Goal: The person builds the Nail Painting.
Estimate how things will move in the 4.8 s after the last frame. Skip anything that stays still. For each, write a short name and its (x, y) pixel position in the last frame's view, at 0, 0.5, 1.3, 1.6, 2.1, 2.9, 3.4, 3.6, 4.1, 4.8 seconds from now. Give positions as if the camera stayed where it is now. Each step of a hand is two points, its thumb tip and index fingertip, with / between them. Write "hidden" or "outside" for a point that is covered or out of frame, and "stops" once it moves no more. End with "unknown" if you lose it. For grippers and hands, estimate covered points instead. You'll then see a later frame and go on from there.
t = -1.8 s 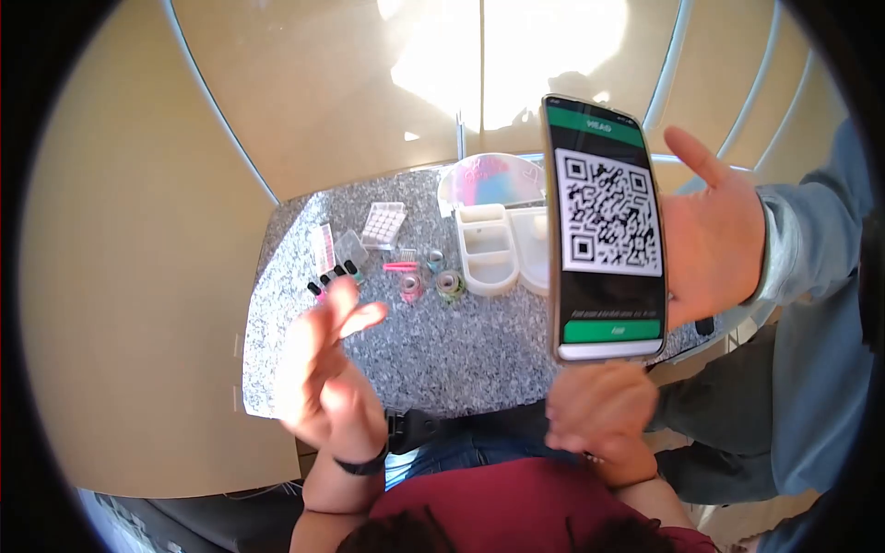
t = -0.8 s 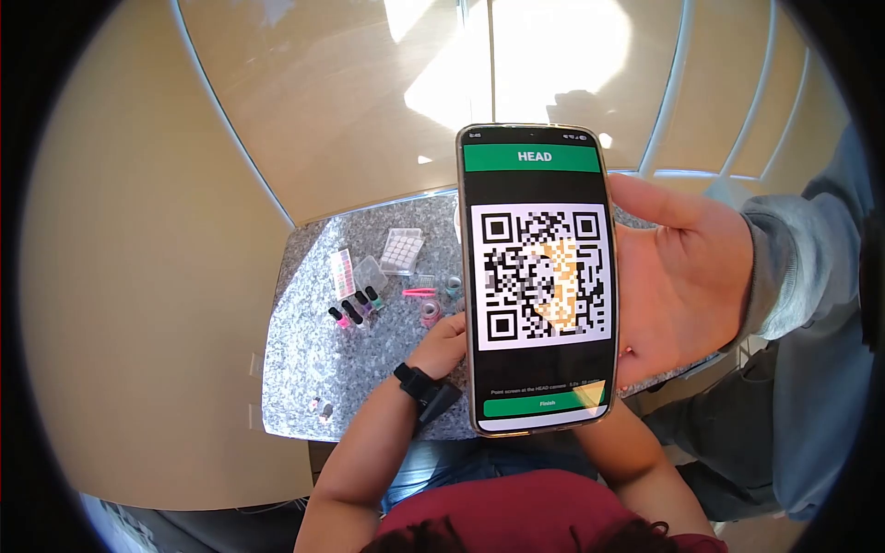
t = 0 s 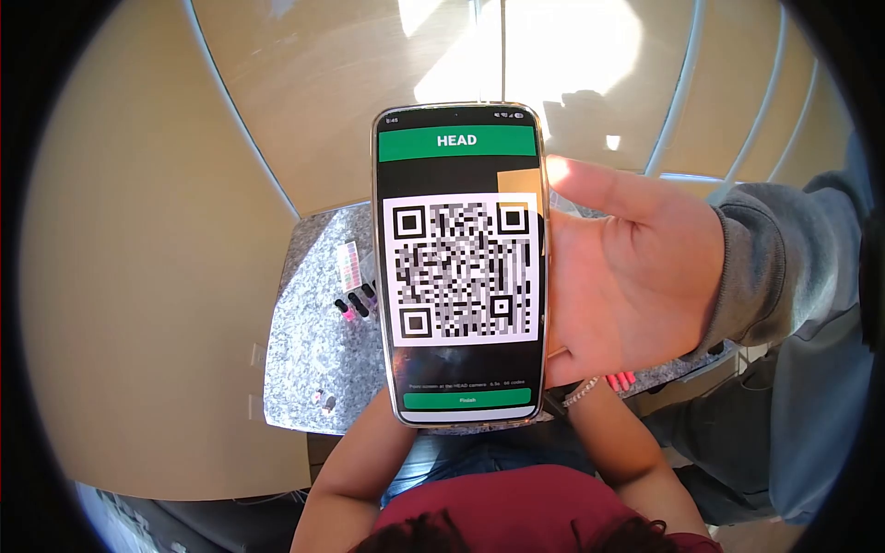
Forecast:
left hand: (496, 321)/(505, 311) (544, 326)/(551, 313) (538, 338)/(544, 305) (542, 342)/(550, 313) (531, 329)/(536, 307) (535, 339)/(538, 322) stops
right hand: (544, 151)/(424, 234) (705, 173)/(621, 247) (597, 254)/(517, 288) (709, 157)/(611, 230) (678, 141)/(586, 234) (538, 337)/(526, 334) (612, 233)/(548, 276) (669, 159)/(579, 240) (642, 143)/(550, 232) (616, 149)/(500, 249)

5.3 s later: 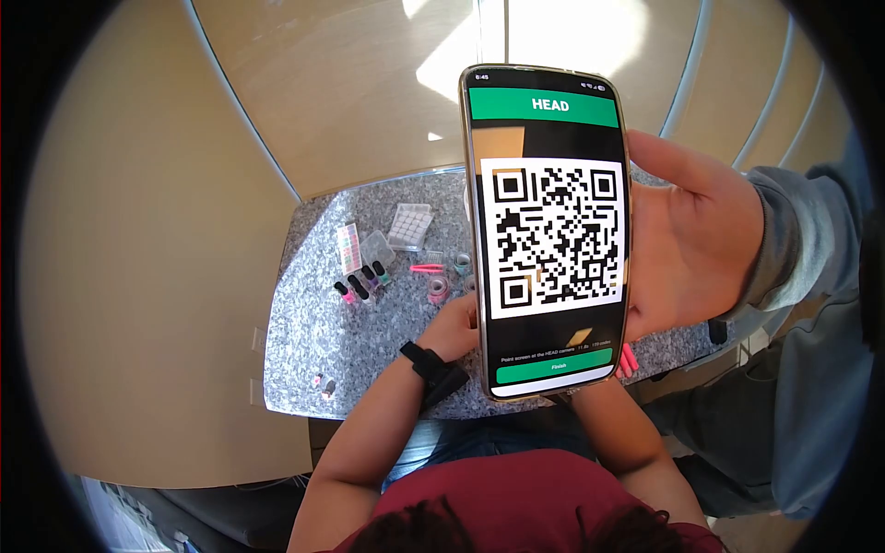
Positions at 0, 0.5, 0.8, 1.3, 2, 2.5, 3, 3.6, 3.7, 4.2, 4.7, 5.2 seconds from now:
left hand: (501, 323)/(506, 302) (498, 319)/(503, 301) (495, 314)/(502, 299) (498, 326)/(503, 300) (497, 313)/(504, 291) (494, 313)/(504, 293) (489, 325)/(500, 290) (437, 297)/(440, 274) (414, 293)/(415, 271) (410, 296)/(411, 266) stops
right hand: (606, 130)/(506, 204) (595, 142)/(498, 234) (608, 137)/(500, 204) (618, 106)/(510, 168) (587, 112)/(469, 185) (563, 183)/(471, 238) (489, 317)/(473, 312) (582, 333)/(586, 303) (594, 338)/(603, 307) (616, 259)/(609, 246) (625, 245)/(617, 240) (633, 235)/(624, 229)

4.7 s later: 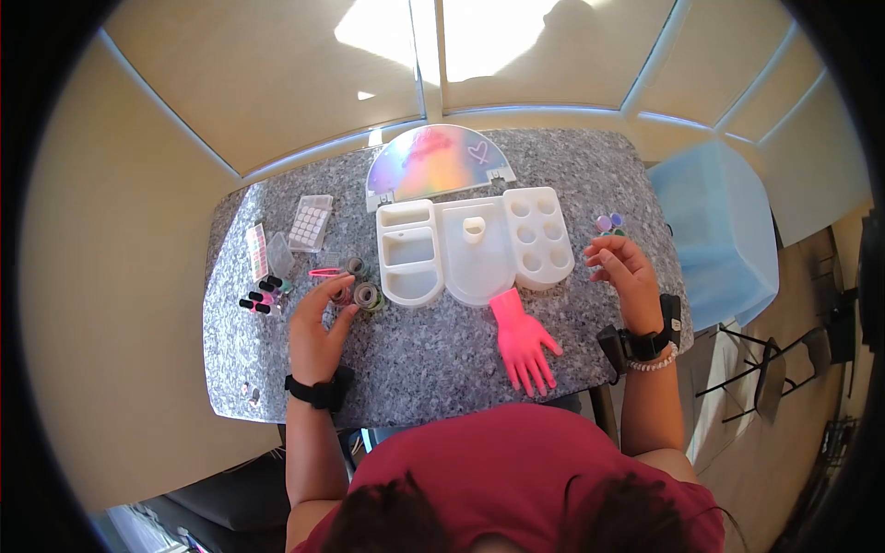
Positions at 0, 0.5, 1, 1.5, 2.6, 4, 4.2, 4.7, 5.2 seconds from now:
pink glitter jar: (603, 223) (603, 223) (603, 223) (603, 223) (603, 223) (603, 223) (603, 223) (596, 223) (545, 203)
left hand: (351, 308)/(347, 277) (350, 316)/(346, 286) (324, 317)/(320, 300) (348, 183)/(345, 187) (373, 202)/(377, 187) (323, 251)/(319, 222) (353, 282)/(355, 253) (364, 246)/(355, 213) (371, 247)/(361, 208)
right hand: (602, 249)/(592, 240) (612, 240)/(602, 231) (627, 235)/(617, 225) (548, 133)/(530, 148) (535, 187)/(527, 176) (546, 285)/(546, 233) (552, 280)/(551, 234) (599, 221)/(597, 215) (541, 201)/(538, 192)

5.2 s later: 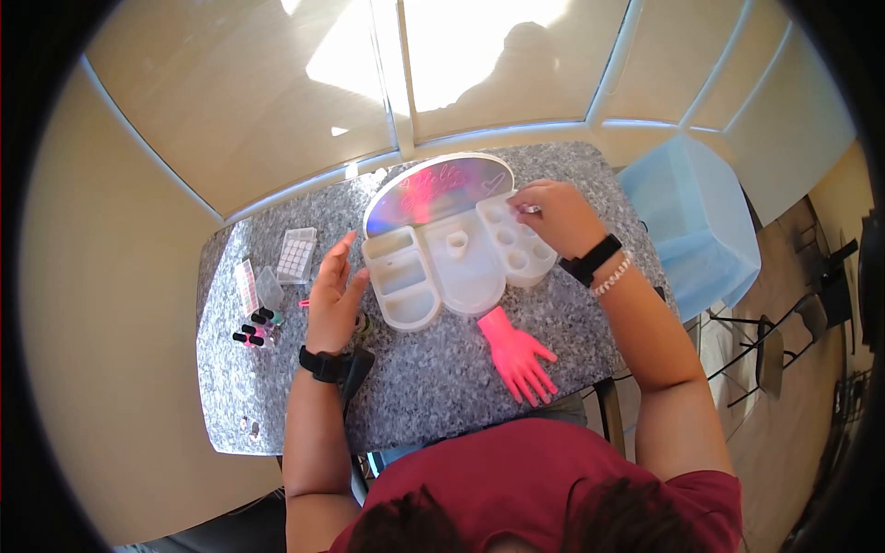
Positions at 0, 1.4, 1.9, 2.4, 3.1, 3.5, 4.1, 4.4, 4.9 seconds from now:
pink glitter jar: (528, 209) (498, 211) stops
blue glitter jar: hidden hidden hidden (581, 224) (513, 231) stops
green glitter jar: hidden hidden hidden hidden hidden (578, 219) (534, 219) stops
left hand: (364, 269)/(351, 232) (386, 286)/(362, 234) stops
right hand: (524, 208)/(520, 200) (527, 203)/(522, 187) (548, 208)/(542, 188) (575, 229)/(573, 213) (554, 224)/(552, 206) (572, 225)/(578, 210) (534, 224)/(536, 209) (575, 240)/(579, 218) (543, 258)/(542, 234)

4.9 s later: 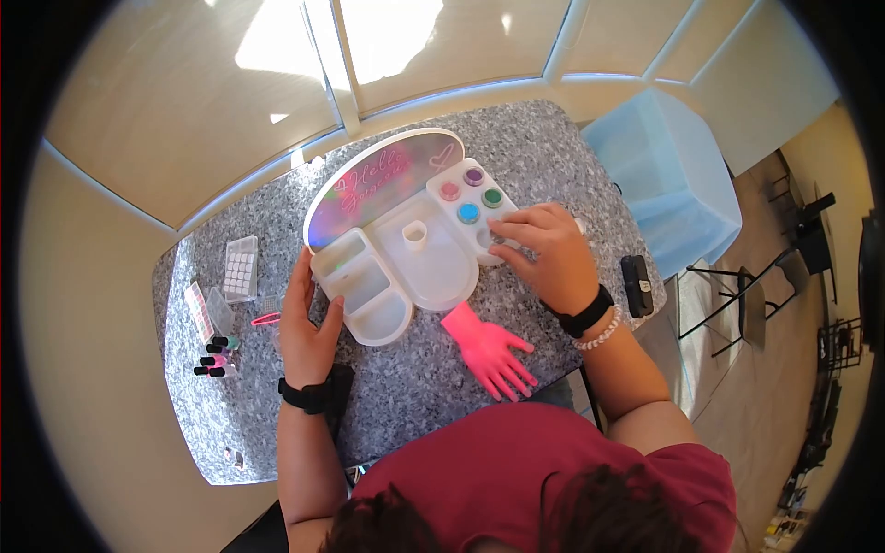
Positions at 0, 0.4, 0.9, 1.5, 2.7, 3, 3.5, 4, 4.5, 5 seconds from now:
pink practice hand: (488, 350) (488, 350) (488, 350) (488, 350) (574, 225) (574, 252) stops
white glitter jar: (579, 225) (579, 225) (560, 224) (510, 222) (500, 244) stops
pink nail polish bottle: (206, 371) (206, 371) (206, 371) (206, 371) (206, 371) (203, 375) (330, 328) (342, 320) stops
right hand: (504, 244)/(501, 218) (497, 247)/(490, 223) (562, 228)/(566, 211) (513, 234)/(511, 210) (575, 238)/(582, 198) (506, 252)/(495, 214) (493, 262)/(492, 234) (499, 257)/(494, 224) (519, 232)/(510, 209) (517, 235)/(506, 213)

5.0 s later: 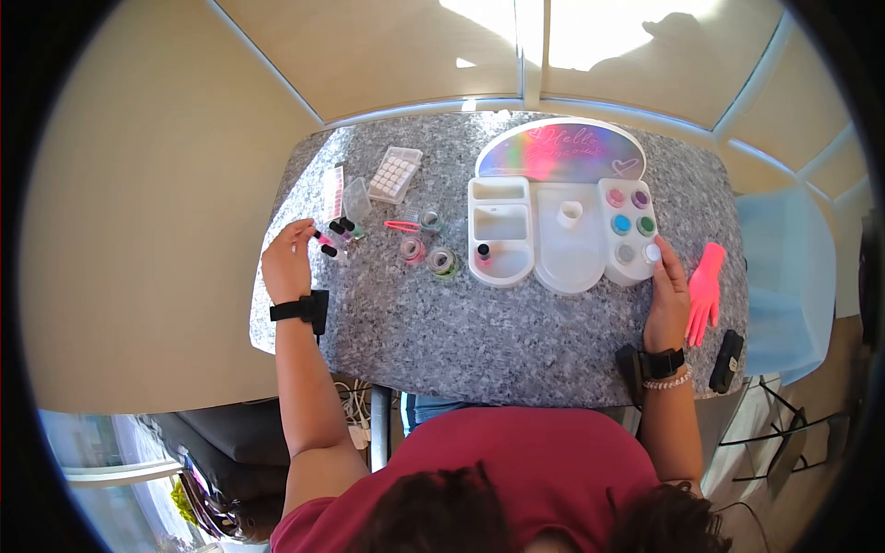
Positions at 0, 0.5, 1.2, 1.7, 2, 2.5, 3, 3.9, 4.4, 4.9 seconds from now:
hot pink nail polish bottle: (322, 238) (506, 250) (496, 254) stops
purple nail polish bottle: (342, 231) (342, 231) (342, 231) (342, 231) (339, 232) (333, 234) (503, 255) stops
mint green nail polish bottle: (353, 228) (353, 228) (353, 228) (353, 228) (353, 228) (353, 228) (353, 228) (423, 238) (526, 252) (517, 248)
left hand: (315, 227)/(314, 222) (507, 253)/(505, 237) (489, 260)/(495, 223) (478, 259)/(484, 230) (380, 226)/(363, 192) (327, 227)/(321, 219) (474, 266)/(481, 223) (409, 241)/(401, 209) (373, 230)/(361, 196) (325, 252)/(316, 236)
right hand: (658, 258)/(656, 235) (661, 265)/(664, 234) (643, 240)/(658, 200) (499, 256)/(501, 240) (495, 259)/(495, 227) (515, 255)/(514, 210) (507, 268)/(510, 243) (509, 270)/(507, 225) (530, 260)/(529, 237) (522, 256)/(517, 231)

